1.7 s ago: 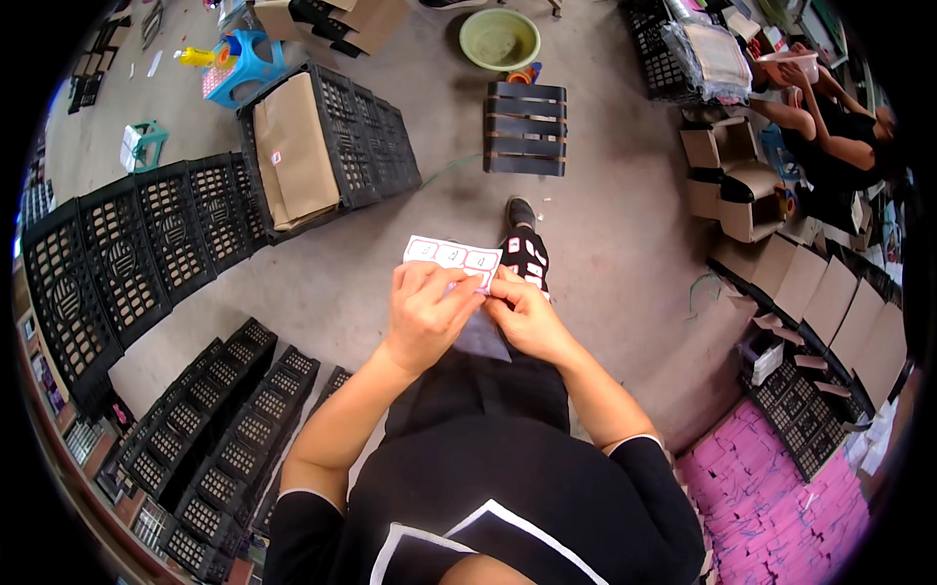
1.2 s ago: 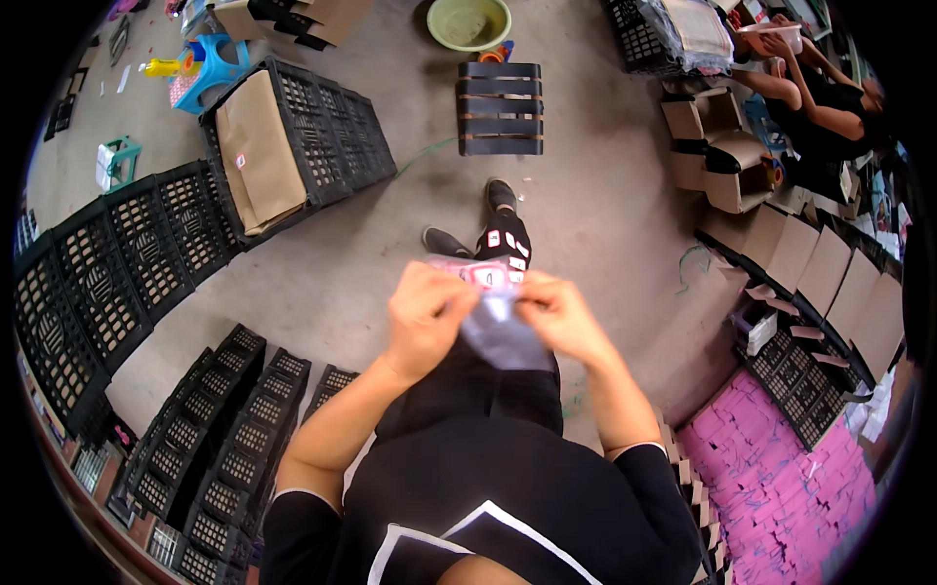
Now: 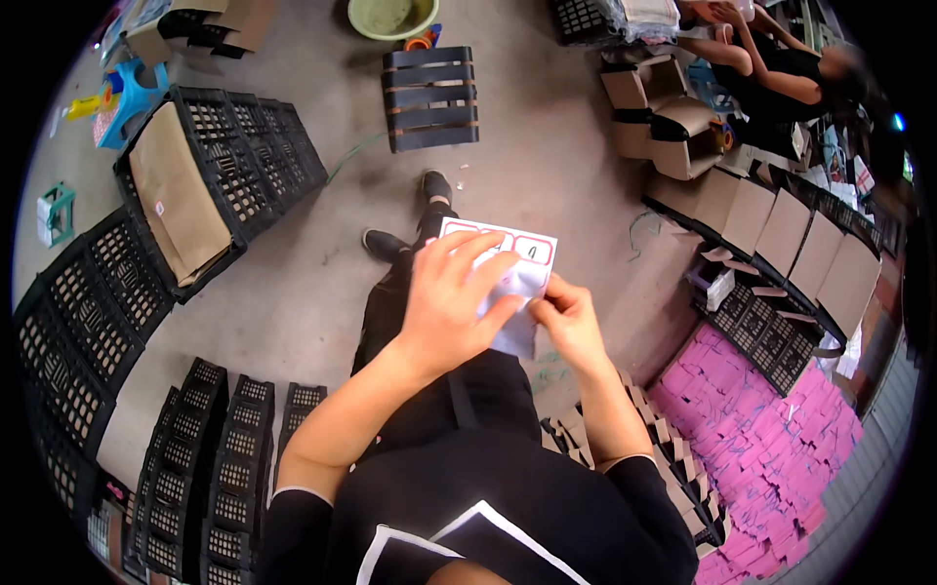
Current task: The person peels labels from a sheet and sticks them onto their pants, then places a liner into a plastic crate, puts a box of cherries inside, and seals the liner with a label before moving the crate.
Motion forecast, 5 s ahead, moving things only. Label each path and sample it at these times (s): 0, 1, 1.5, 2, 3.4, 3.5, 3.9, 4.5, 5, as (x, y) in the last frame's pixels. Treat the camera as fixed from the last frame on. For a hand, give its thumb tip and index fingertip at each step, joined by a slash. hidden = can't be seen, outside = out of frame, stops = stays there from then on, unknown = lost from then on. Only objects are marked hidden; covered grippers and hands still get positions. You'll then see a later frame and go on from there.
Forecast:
white label backing sheet: (508, 284) (525, 348) (523, 337) (518, 313) (536, 325) (532, 324) (529, 310) (462, 286) (444, 328)
small red-bordered label: (533, 252) (479, 288) (446, 250) hidden hidden hidden hidden hidden hidden
small red-bordered label: (496, 241) (504, 328) (511, 326) (500, 297) (430, 225) hidden hidden hidden hidden
small red-bordered label: (460, 231) (481, 339) (487, 334) hidden (505, 304) (501, 302) (501, 276) (450, 290) (449, 315)
left hand: (498, 291)/(501, 255) (471, 288)/(471, 289) (450, 271)/(445, 267) (501, 303)/(499, 283) (446, 241)/(441, 240) (447, 251)/(439, 249) (489, 301)/(483, 253) (444, 307)/(451, 253) (416, 340)/(429, 281)
right hand: (534, 304)/(518, 288) (551, 344)/(539, 341) (555, 345)/(544, 342) (534, 333)/(513, 320) (548, 333)/(538, 331) (546, 330)/(536, 329) (549, 306)/(540, 293) (459, 310)/(458, 288) (457, 311)/(460, 309)

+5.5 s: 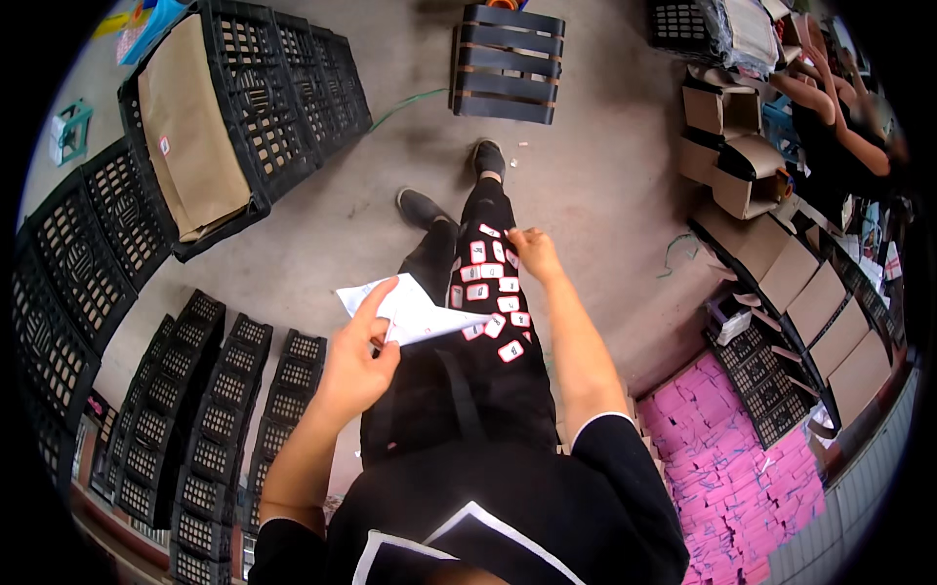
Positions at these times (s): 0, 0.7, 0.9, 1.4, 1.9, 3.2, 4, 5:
white label backing sheet: (411, 312) (470, 263) (454, 215) (47, 252) hidden hidden hidden hidden
black crate with brown paper liner and plastic-covered cherries: outside outside outside outside outside hidden (136, 174) (100, 190)
left hand: (389, 352)/(391, 284) (382, 307)/(376, 217) (445, 298)/(401, 212) (48, 254)/(74, 140) unknown
right hand: (519, 230)/(515, 232) (521, 247)/(504, 242) (478, 187)/(440, 177) unknown

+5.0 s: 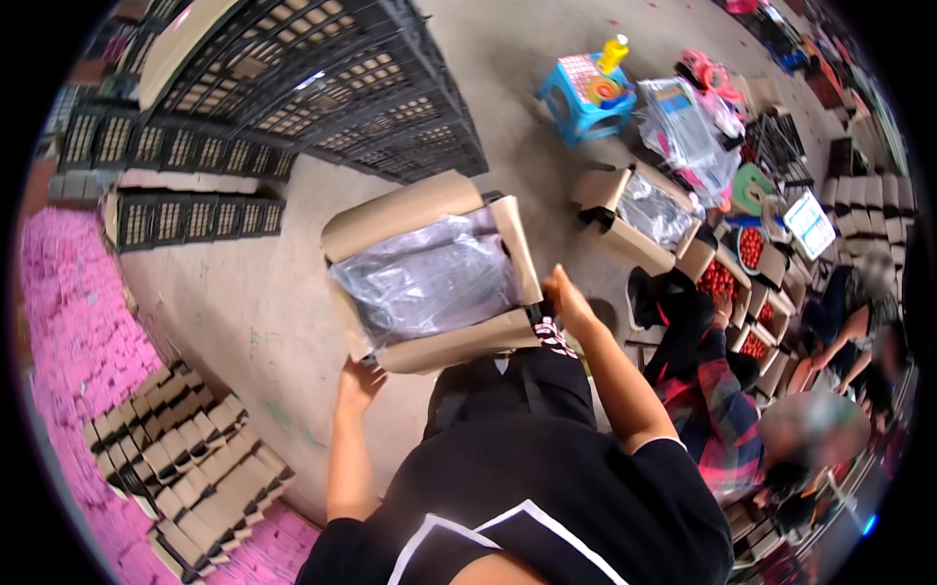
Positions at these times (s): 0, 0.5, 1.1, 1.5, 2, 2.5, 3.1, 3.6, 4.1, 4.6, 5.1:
left hand: (345, 343)/(364, 340) (318, 350)/(329, 329) (461, 311)/(459, 275) (432, 327)/(427, 304) (403, 310)/(413, 280) (397, 358)/(392, 341) (373, 312)/(359, 285) (369, 324)/(363, 320) (431, 318)/(417, 263) (429, 283)/(434, 247) (415, 296)/(417, 290)
right hand: (556, 262)/(537, 272) (511, 297)/(505, 264) (467, 173)/(488, 167) (498, 273)/(464, 266) (537, 316)/(497, 308) (521, 305)/(513, 300) (501, 263)/(487, 223) (500, 255)/(492, 247) (502, 279)/(499, 275) (528, 348)/(521, 341) (498, 251)/(499, 248)

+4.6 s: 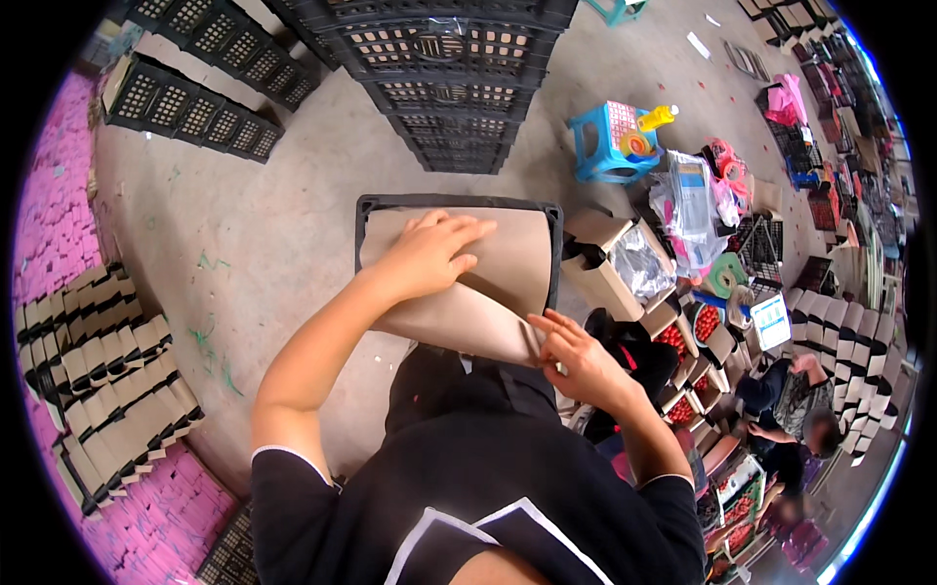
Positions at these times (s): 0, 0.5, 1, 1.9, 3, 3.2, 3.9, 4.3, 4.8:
left hand: (471, 267)/(487, 234) (449, 274)/(446, 268) (441, 244)/(427, 241) (429, 270)/(408, 227) (431, 273)/(411, 232) (436, 272)/(426, 231) (473, 271)/(467, 230) (473, 285)/(465, 238) (466, 294)/(484, 252)
right hand: (549, 358)/(548, 350) (538, 260)/(540, 257) (474, 263)/(471, 219) (477, 392)/(480, 383) (445, 347)/(451, 339) (480, 228)/(491, 224) (539, 349)/(538, 350) (528, 335)/(527, 339) (519, 243)/(532, 234)

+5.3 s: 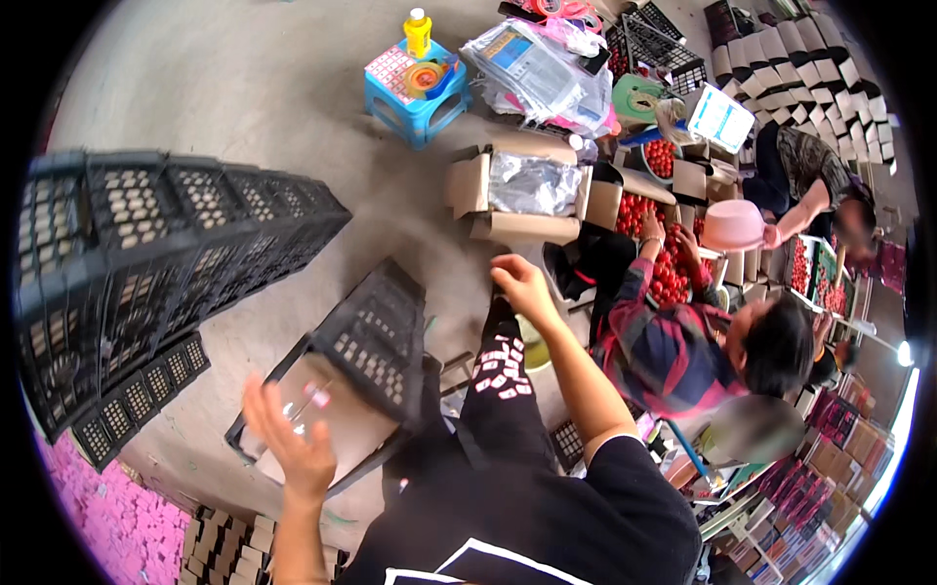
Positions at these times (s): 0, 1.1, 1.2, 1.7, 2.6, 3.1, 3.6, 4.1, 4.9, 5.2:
black crate with brown paper liner and plastic-covered cherries: (530, 190) (427, 312) (365, 375) (275, 474) (283, 498) stops
left hand: (330, 409)/(290, 372) (284, 461)/(260, 430) (258, 499)/(233, 471) (262, 513)/(259, 510) (295, 520)/(262, 495) (282, 511)/(231, 494) (337, 514)/(312, 489) (279, 485)/(257, 457) (331, 554)/(322, 548) (258, 551)/(289, 556)
right hand: (498, 275)/(500, 263) (655, 323)/(648, 285) (641, 344)/(630, 300) (414, 422)/(400, 415) (375, 479)/(319, 451) (364, 536)/(329, 520) (202, 441)/(187, 418) (443, 477)/(375, 489) outside/(384, 557) (375, 548)/(360, 516)

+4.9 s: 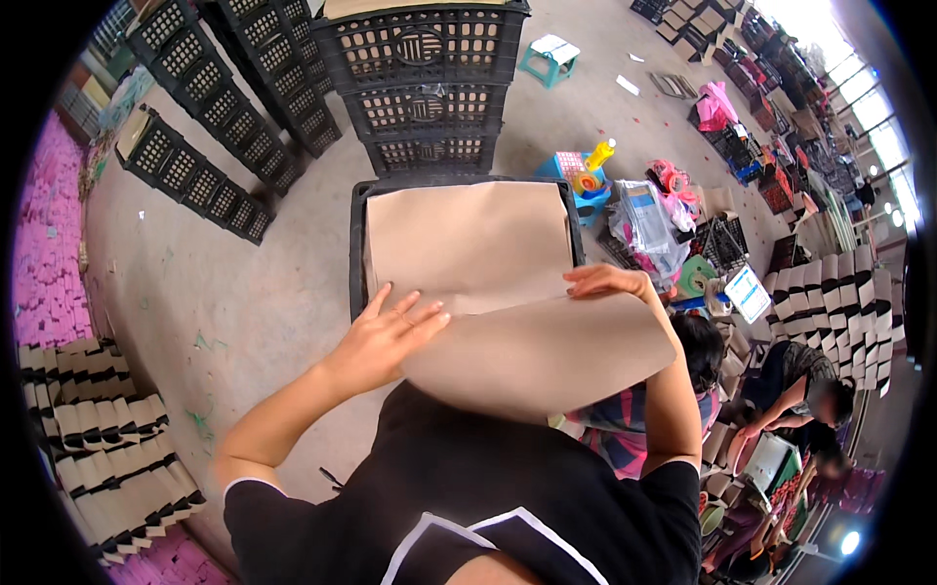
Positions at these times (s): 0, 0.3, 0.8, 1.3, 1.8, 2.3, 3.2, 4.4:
left hand: (413, 354)/(441, 322) (387, 271)/(392, 311) (399, 292)/(399, 260) (390, 232)/(380, 243) (390, 256)/(375, 265) (399, 231)/(396, 211) (440, 275)/(450, 221) (442, 262)/(453, 212)
right hand: (597, 308)/(578, 287) (596, 260)/(582, 252) (580, 276)/(573, 231) (566, 232)/(571, 232) (498, 233)/(478, 222) (503, 247)/(507, 215) (497, 399)/(494, 398) (415, 414)/(419, 413)

